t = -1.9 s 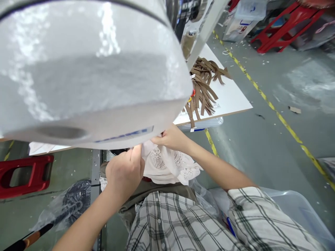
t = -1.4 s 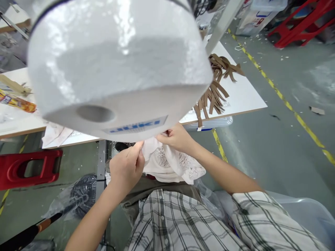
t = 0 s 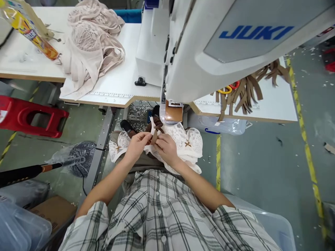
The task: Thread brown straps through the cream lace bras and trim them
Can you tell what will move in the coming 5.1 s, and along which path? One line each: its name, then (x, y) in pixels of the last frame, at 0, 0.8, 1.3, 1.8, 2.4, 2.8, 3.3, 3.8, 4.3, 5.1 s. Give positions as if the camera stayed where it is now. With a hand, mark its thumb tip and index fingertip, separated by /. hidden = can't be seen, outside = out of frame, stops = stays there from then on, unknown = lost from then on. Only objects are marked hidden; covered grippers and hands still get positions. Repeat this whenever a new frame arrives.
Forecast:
cream lace bra with brown straps: (167, 139) (181, 138) (176, 138) (173, 142) (172, 142) (171, 141) (167, 142) (173, 144) (189, 146) (190, 131)
red and yellow scissors: (227, 88) (227, 88) (242, 88) (179, 147) (177, 151) (173, 148) (211, 124) (238, 77) stops
left hand: (152, 133)/(153, 138) (163, 130)/(158, 137) (159, 127)/(159, 135) (161, 132)/(163, 136) (160, 130)/(158, 138) (159, 130)/(157, 137) (149, 130)/(151, 129) (166, 139)/(161, 143) (186, 125)/(182, 136) (173, 115)/(173, 111)
right hand: (155, 143)/(153, 145) (191, 114)/(185, 112) (236, 90)/(243, 84) (179, 153)/(179, 142) (176, 159)/(176, 145) (171, 152)/(169, 141) (206, 124)/(208, 117) (175, 161)/(171, 144) (196, 120)/(188, 121) (180, 93)/(185, 96)

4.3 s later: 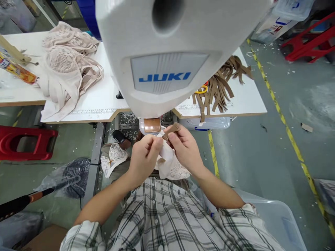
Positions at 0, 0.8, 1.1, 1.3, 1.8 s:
cream lace bra with brown straps: (166, 159) (168, 142) (169, 141) (166, 140) (170, 140)
left hand: (160, 139)/(159, 150) (149, 129)/(151, 124) stops
right hand: (169, 133)/(164, 134) (154, 107)/(159, 109) (156, 108)/(161, 108) (156, 108)/(163, 109) (156, 105)/(156, 106)

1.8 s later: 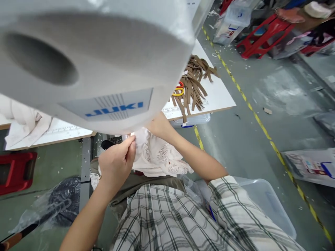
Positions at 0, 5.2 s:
cream lace bra with brown straps: (154, 151) (146, 171)
left hand: (132, 144)/(133, 138) (68, 157)/(63, 156)
right hand: (136, 118)/(136, 118) (174, 164)/(170, 165)

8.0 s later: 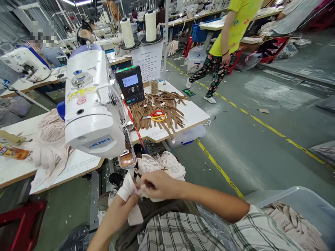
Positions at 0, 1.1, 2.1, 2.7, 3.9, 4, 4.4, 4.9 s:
cream lace bra with brown straps: (128, 197) (128, 188) (132, 183) (134, 181) (121, 176) (124, 174) (129, 171) (129, 170)
right hand: (145, 187)/(144, 184) (146, 186)/(146, 189) (151, 181)/(151, 177) (149, 180)/(150, 182) (133, 169)/(134, 170) (134, 164)/(137, 163) (131, 161)/(137, 157) (132, 156)/(132, 158)

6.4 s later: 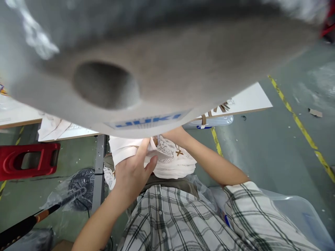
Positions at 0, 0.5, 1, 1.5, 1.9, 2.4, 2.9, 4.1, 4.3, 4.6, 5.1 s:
cream lace bra with brown straps: (149, 149) (150, 149) (153, 147) (155, 148) (154, 150) (165, 168) (159, 168) (163, 161) (164, 157) (163, 154) (159, 169)
red and yellow scissors: (199, 87) (199, 87) (199, 87) (199, 87) (199, 87) (199, 87) (199, 87) (199, 87) (193, 82) (194, 84) (184, 181)
left hand: (153, 155)/(147, 138) (155, 152)/(147, 138) (155, 152)/(147, 135) (157, 154)/(150, 134) (160, 157)/(136, 133) (175, 193)/(167, 165) (161, 167)/(157, 178) (157, 157)/(151, 165) (152, 159)/(150, 165) (149, 159)/(149, 164) (148, 161)/(148, 167)

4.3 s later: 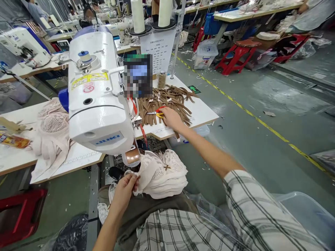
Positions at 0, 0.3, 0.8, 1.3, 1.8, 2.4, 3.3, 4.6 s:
cream lace bra with brown straps: (148, 172) (147, 169) (143, 182) (143, 181) (140, 183) (139, 184) (144, 176) (133, 165)
red and yellow scissors: (159, 113) (161, 114) (168, 186) (160, 187) (155, 191) (160, 185) (163, 116) hidden
left hand: (138, 174)/(139, 182) (135, 175)/(137, 181) (134, 176)/(136, 182) (135, 182)/(136, 187) (132, 178)/(135, 187) (128, 178)/(133, 185) (137, 186)/(136, 180) (139, 173)/(131, 159)
right hand: (164, 117)/(160, 114) (164, 114)/(163, 110) (171, 193)/(165, 181) (160, 191)/(154, 182) (159, 198)/(150, 184) (163, 188)/(158, 179) (152, 159)/(154, 161) unknown

